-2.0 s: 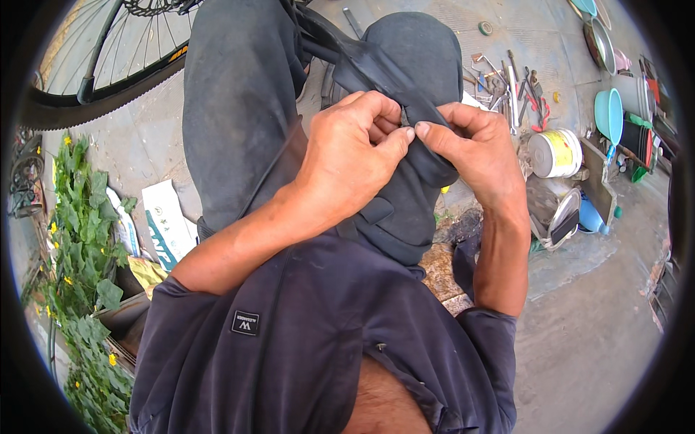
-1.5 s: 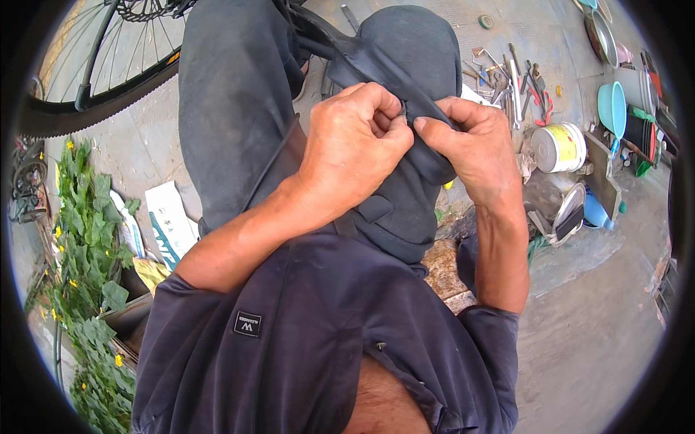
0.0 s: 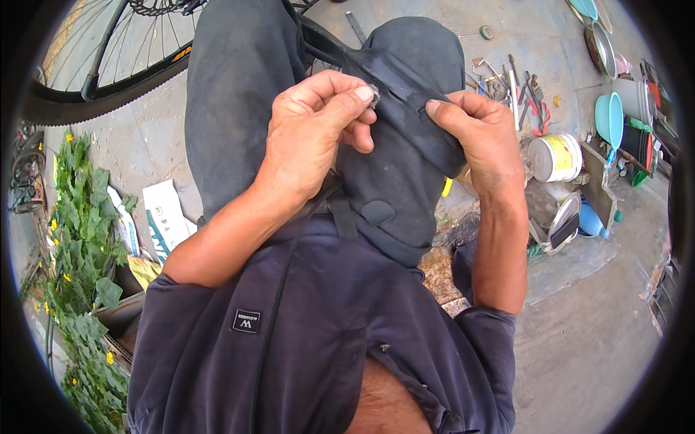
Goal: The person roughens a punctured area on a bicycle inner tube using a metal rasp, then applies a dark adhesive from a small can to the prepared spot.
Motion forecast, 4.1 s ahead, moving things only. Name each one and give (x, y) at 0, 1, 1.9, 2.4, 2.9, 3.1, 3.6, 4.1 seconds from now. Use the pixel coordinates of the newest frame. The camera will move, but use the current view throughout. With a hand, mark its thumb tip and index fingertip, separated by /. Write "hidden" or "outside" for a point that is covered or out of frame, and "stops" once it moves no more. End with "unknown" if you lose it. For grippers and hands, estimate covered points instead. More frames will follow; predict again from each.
black bicycle inner tube: (404, 100) (409, 88) (426, 70) (428, 78) (425, 75) (426, 76) (419, 74) (414, 75)
left hand: (363, 90)/(371, 97) (347, 25)/(365, 34) outside/(390, 11) (380, 24)/(369, 54) (439, 118)/(415, 135) (437, 115)/(415, 135) (407, 116)/(386, 59) (418, 114)/(408, 18)
right hand: (429, 105)/(428, 112) (442, 111)/(434, 99) (457, 119)/(469, 122) (457, 125)/(465, 122) (446, 117)/(454, 119) (452, 114)/(456, 116) (446, 112)/(446, 117) (445, 113)/(446, 121)

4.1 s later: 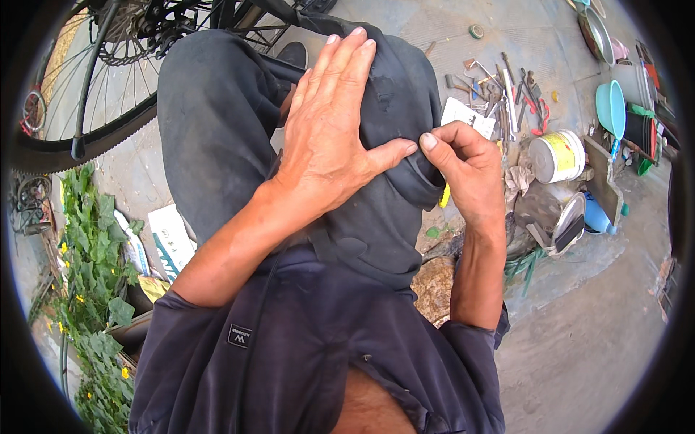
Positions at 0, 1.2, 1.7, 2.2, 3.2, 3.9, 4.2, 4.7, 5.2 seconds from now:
black bicycle inner tube: (384, 100) (375, 104) (356, 103) (373, 107) hidden (399, 107) (400, 101) (398, 102) (407, 106)
metal rasp with wooden handle: hidden hidden (412, 172) (419, 165) (453, 102) (453, 113) (459, 108) (429, 89) (444, 110)
left hand: (393, 141)/(368, 40) (388, 148)/(350, 40) (375, 151)/(345, 33) (405, 163)/(351, 33) unknown
right hand: (421, 137)/(425, 144) (457, 118)/(453, 127) (409, 186)/(417, 188) (412, 176)/(418, 179) (477, 148)/(476, 102) (480, 150)/(482, 112) (476, 152)/(471, 138) (455, 136)/(458, 133) (464, 151)/(467, 143)

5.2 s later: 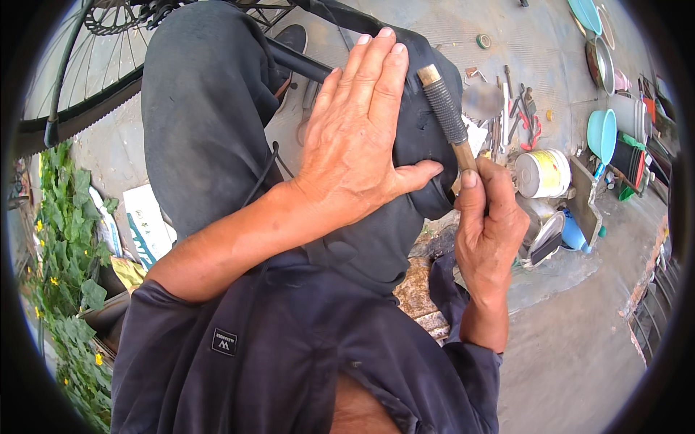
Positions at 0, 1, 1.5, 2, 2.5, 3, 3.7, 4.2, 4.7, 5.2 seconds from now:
metal rasp with wooden handle: (452, 124) (473, 119) (492, 120) (449, 120) (492, 128) (458, 125) (460, 132) (465, 117) (449, 123) (487, 150)
right hand: (468, 170)/(471, 162) (474, 170)/(480, 170) (494, 171)/(487, 164) (465, 172)/(476, 138) (498, 181)/(511, 151) (484, 179)/(489, 147) (486, 179)/(489, 150) (480, 163)/(477, 156) (471, 166)/(477, 154) (489, 196)/(500, 185)

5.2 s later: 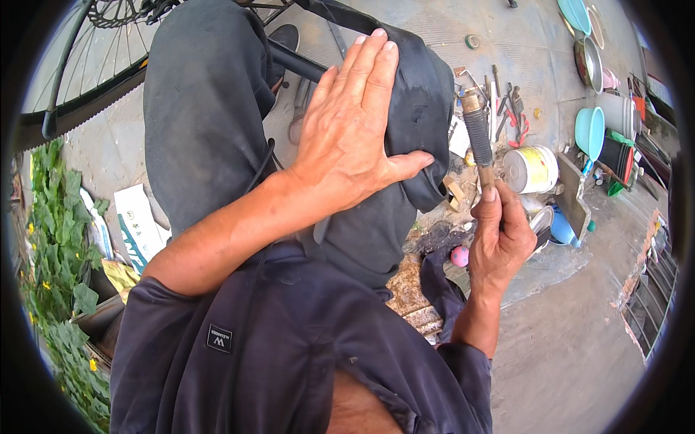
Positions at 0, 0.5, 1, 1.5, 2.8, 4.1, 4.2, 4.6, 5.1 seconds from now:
metal rasp with wooden handle: (480, 145) (453, 124) (432, 125) (452, 149) (439, 102) (493, 131) (486, 135) (424, 137) (477, 145)
right hand: (482, 189)/(492, 179) (463, 169)/(473, 132) (450, 176)/(458, 137) (464, 187)/(470, 151) (456, 147)/(471, 133) (478, 172)/(483, 161) (481, 170)/(484, 158) (456, 157)/(467, 141) (492, 164)/(505, 151)

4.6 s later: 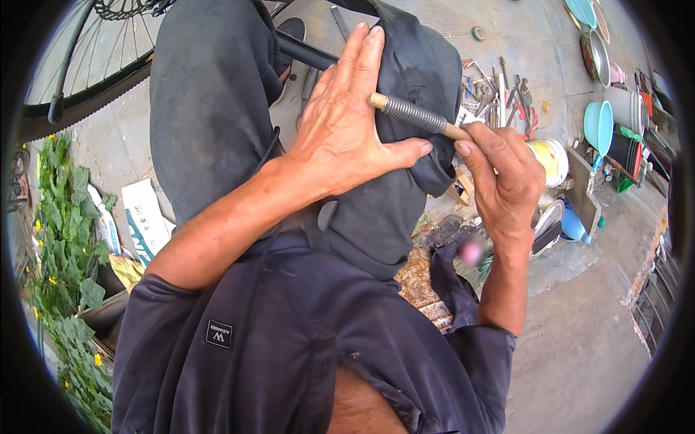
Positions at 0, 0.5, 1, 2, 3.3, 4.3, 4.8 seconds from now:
metal rasp with wooden handle: (430, 122) (484, 129) (459, 118) (446, 119) (501, 124) (447, 113) (449, 113)
right hand: (464, 141)/(474, 123) (500, 148)/(513, 134) (492, 145)/(501, 133) (468, 149)/(477, 140) (499, 169)/(499, 160) (472, 161)/(484, 141) (474, 154)/(485, 134)

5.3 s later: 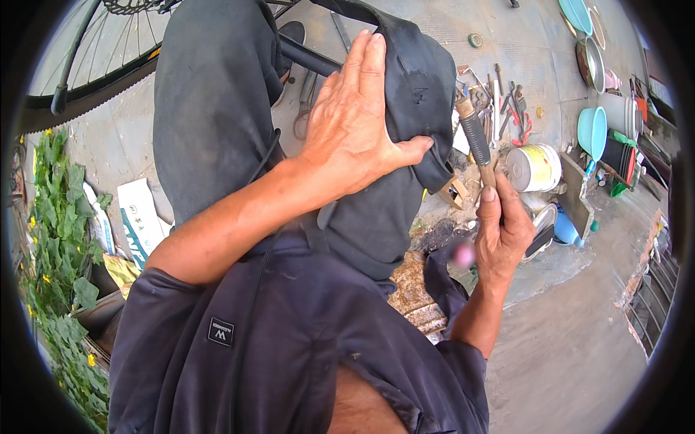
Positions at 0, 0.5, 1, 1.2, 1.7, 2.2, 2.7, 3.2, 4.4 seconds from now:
metal rasp with wooden handle: (479, 146) (433, 137) (454, 163) (440, 144) (477, 144) (486, 133) (524, 109) (442, 107) (456, 95)
right hand: (481, 186)/(490, 170) (455, 180)/(470, 155) (472, 196)/(485, 172) (460, 184)/(475, 160) (483, 182)/(497, 160) (500, 160)/(509, 138) (518, 149)/(511, 134) (453, 155)/(466, 145) (483, 142)/(496, 124)

